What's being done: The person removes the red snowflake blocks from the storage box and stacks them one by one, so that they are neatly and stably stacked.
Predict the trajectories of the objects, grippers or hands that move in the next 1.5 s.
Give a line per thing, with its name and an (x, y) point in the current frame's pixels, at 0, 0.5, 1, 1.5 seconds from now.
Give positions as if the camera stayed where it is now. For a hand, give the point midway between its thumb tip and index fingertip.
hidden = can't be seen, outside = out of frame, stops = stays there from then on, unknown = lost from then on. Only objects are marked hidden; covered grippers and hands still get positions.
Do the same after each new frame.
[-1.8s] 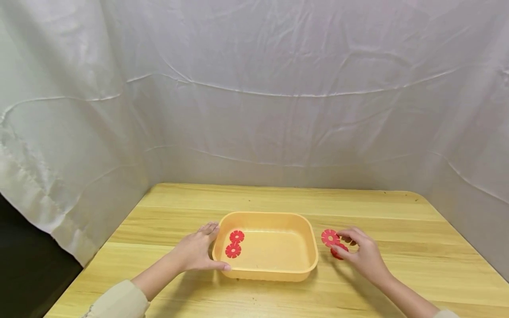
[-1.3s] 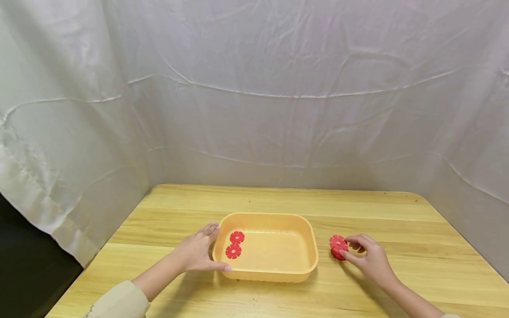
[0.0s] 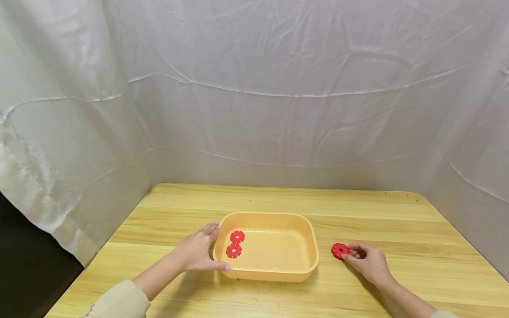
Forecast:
right hand: (345, 252) (346, 252) (347, 242) (339, 227)

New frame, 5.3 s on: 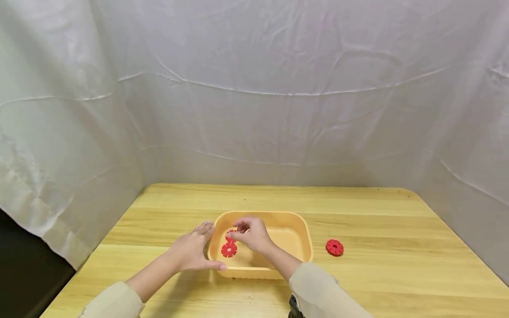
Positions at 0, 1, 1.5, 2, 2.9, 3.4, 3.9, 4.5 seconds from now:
red snowflake block: (229, 250) (229, 250) (229, 250) (229, 251) (233, 249) (233, 241) (238, 231) (240, 226)
right hand: (231, 231) (235, 250) (236, 252) (236, 253) (237, 248) (238, 243) (243, 233) (246, 229)

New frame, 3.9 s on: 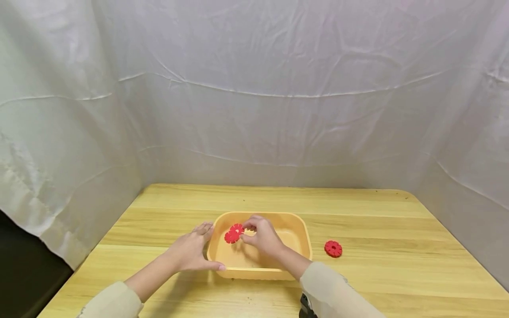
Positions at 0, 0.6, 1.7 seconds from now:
red snowflake block: (237, 231) (239, 227) (263, 222)
right hand: (242, 233) (245, 230) (268, 226)

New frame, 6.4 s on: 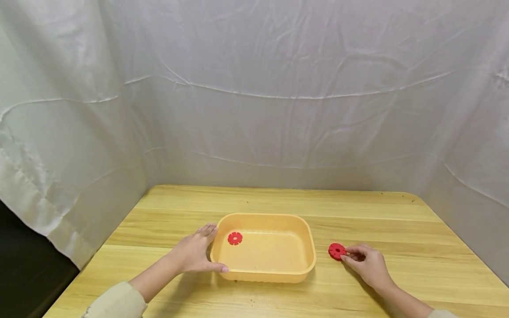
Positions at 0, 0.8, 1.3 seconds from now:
right hand: (345, 254) (344, 237) (334, 230)

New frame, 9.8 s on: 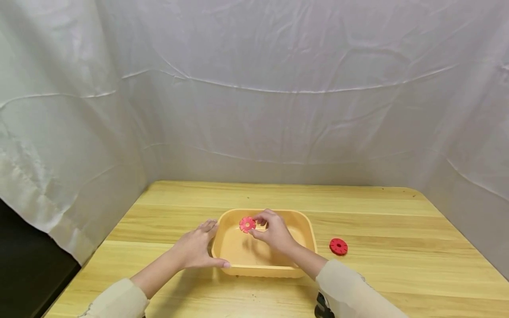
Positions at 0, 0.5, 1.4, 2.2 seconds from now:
red snowflake block: (247, 224) (254, 219) (267, 217) (283, 218)
right hand: (252, 227) (259, 222) (271, 220) (287, 221)

